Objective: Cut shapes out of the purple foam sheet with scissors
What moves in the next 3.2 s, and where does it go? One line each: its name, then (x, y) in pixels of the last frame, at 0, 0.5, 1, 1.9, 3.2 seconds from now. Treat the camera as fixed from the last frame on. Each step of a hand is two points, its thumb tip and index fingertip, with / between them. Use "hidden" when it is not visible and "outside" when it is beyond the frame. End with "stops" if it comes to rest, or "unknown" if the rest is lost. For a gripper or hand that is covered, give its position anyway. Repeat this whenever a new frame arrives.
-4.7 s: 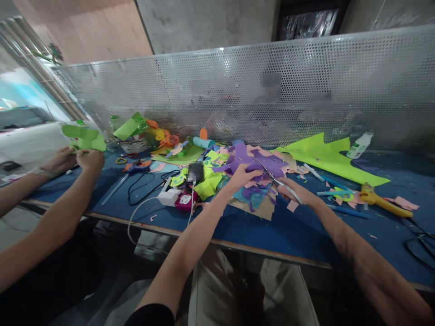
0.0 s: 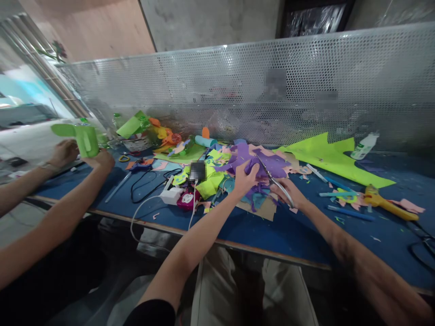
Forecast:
silver metal scissors: (273, 180) (274, 180) (273, 182) (304, 159) (274, 179)
small purple foam cutout: (252, 167) (254, 169) (253, 169) (264, 176) (256, 168)
left hand: (260, 165)/(255, 173) (263, 168)/(259, 175) (262, 169)/(258, 175) (271, 178)/(265, 183) (264, 166)/(263, 171)
right hand: (270, 187)/(278, 194) (276, 188)/(275, 194) (273, 189)/(273, 194) (283, 171)/(286, 173) (273, 187)/(274, 192)

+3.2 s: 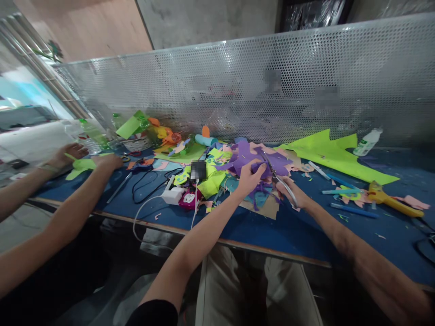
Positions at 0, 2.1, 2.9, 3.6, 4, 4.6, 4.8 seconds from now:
silver metal scissors: (277, 177) hidden (298, 160) (287, 173) (280, 178) stops
small purple foam cutout: (258, 167) (258, 167) (273, 176) (256, 155) (260, 158) stops
left hand: (266, 165)/(265, 169) (270, 167)/(261, 175) (283, 183)/(273, 187) (260, 159)/(260, 168) (266, 163)/(260, 174) stops

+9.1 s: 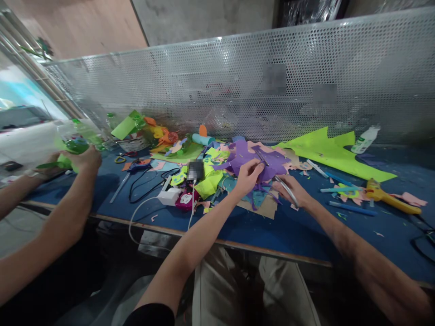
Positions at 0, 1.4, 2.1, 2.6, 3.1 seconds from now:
silver metal scissors: (277, 178) (279, 178) (294, 160) (314, 166) (302, 202)
small purple foam cutout: (260, 162) (262, 166) (261, 166) (261, 167) (247, 162)
left hand: (265, 164)/(260, 173) (268, 168)/(264, 176) (266, 166)/(267, 168) (264, 167)/(264, 167) (253, 161)/(246, 157)
right hand: (272, 184)/(280, 191) (280, 185)/(280, 190) (288, 166)/(291, 172) (310, 178)/(313, 166) (326, 213)/(313, 197)

